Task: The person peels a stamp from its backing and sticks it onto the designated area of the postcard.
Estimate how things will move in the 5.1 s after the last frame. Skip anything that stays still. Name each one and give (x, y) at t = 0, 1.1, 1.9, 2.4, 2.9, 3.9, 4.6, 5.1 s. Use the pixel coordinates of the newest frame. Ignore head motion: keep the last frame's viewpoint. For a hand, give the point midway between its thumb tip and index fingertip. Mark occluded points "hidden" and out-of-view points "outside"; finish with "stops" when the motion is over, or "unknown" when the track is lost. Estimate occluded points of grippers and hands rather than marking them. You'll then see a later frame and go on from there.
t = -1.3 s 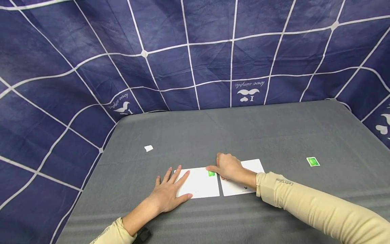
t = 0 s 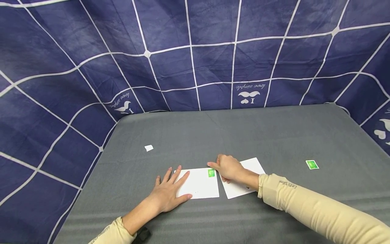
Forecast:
right hand: (211, 168) (209, 162) (210, 161) (211, 160) (211, 159) (217, 165) (247, 164) (317, 164)

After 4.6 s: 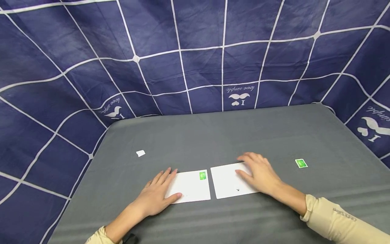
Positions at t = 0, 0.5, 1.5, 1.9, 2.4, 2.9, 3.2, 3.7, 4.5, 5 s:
green postage stamp: (301, 163) (301, 163) (282, 154) (262, 154) (230, 156) (222, 155) (221, 156) (216, 154) (220, 155) (219, 155)
left hand: (177, 183) (172, 161) (222, 159) (233, 155) (226, 158) (220, 158) (219, 157) (216, 156) (217, 159) (216, 159)
right hand: (238, 166) (306, 162) (282, 155) (261, 154) (230, 154) (219, 153) (218, 154) (220, 157) stops

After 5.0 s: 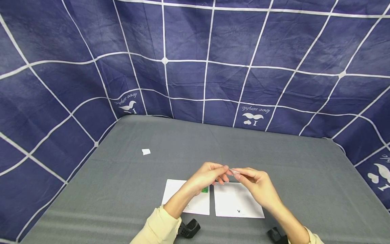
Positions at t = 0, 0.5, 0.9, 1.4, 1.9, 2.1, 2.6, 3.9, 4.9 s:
green postage stamp: (235, 171) (236, 178) (237, 176) (233, 170) (230, 168) hidden hidden hidden (228, 163)
white stamp backing paper: (235, 171) hidden hidden hidden hidden hidden hidden hidden (228, 164)
left hand: (228, 174) (229, 178) (230, 178) (229, 175) (229, 175) (227, 175) (224, 173) (225, 166) (226, 166)
right hand: (232, 176) (236, 179) (237, 178) (230, 174) (231, 174) (229, 173) (226, 170) (228, 165) (229, 164)

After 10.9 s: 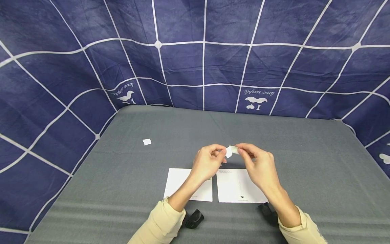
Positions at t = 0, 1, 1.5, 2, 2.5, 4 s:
green postage stamp: (235, 150) (235, 149) (233, 149) (235, 149) (233, 149) (227, 154)
white stamp backing paper: (229, 152) (226, 151) (202, 138) (166, 134) (146, 140) (145, 142)
left hand: (225, 152) (222, 150) (197, 139) (160, 136) (138, 141) (217, 151)
right hand: (237, 149) (238, 149) (237, 149) (238, 149) (237, 149) (232, 156)

